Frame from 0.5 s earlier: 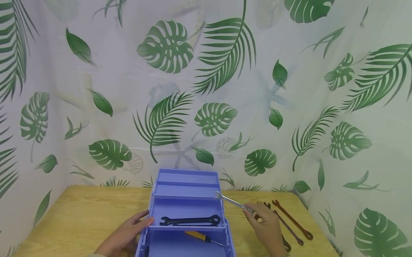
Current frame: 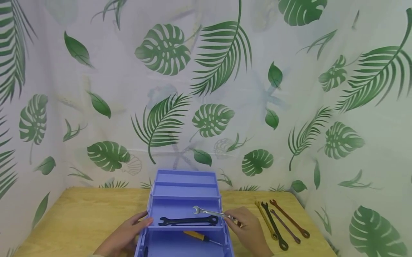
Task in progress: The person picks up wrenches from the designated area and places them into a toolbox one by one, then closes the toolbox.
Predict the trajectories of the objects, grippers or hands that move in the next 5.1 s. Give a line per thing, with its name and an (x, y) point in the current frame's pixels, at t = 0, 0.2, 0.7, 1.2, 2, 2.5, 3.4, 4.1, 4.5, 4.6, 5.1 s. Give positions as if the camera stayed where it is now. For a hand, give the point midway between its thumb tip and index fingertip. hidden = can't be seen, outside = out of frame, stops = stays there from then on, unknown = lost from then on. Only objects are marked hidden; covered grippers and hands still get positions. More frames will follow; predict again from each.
small silver wrench: (212, 213) (209, 216) (200, 216) (194, 215) (188, 214) stops
right hand: (229, 208) (225, 210) (216, 210) (210, 207) (206, 206) (206, 207) (244, 203) (272, 225) stops

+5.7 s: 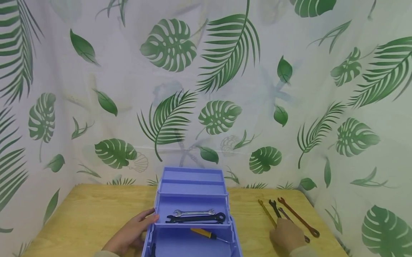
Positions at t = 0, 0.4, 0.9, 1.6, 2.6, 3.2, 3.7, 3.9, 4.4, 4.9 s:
gold ratchet wrench: (270, 217) (269, 216) (268, 216) (264, 216) (248, 193) (240, 196) (228, 203) (225, 204) (212, 214) (201, 218)
right hand: (277, 223) (275, 220) (274, 221) (273, 221) (259, 197) (252, 195) (242, 200) (241, 201) (231, 206) (220, 208)

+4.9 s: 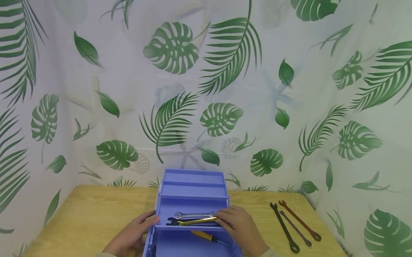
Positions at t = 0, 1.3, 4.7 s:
right hand: (220, 211) (219, 213) (289, 226)

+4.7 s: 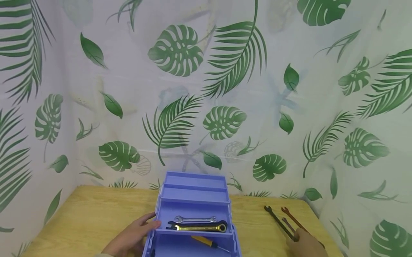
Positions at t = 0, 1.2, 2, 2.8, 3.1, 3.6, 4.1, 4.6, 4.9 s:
black ratchet wrench: (283, 227) (259, 220) (258, 218) (254, 201) (251, 199) (240, 201) (230, 207) (224, 212) (220, 216)
right hand: (291, 234) (267, 225) (268, 221) (267, 207) (264, 204) (256, 205) (249, 209) (245, 212) (242, 214)

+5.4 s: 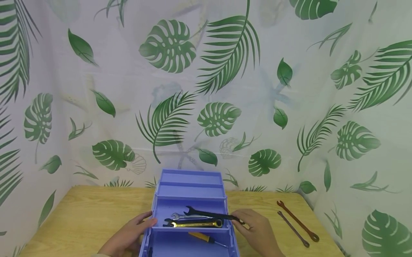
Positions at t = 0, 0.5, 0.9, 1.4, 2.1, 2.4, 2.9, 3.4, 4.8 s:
black ratchet wrench: (214, 215) (213, 216) (212, 217) (212, 217) (200, 216) (195, 213) (192, 213) (191, 212) (192, 209)
right hand: (235, 211) (235, 212) (233, 213) (233, 213) (222, 210) (218, 207) (214, 206) (216, 205) (257, 217)

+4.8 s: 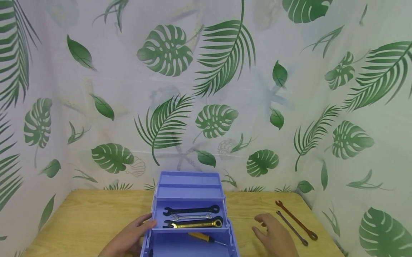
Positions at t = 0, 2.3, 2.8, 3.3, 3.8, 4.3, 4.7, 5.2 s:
small rose-grey wrench: (292, 228) hidden hidden (286, 226) (275, 220) (267, 220) (263, 220) (262, 221)

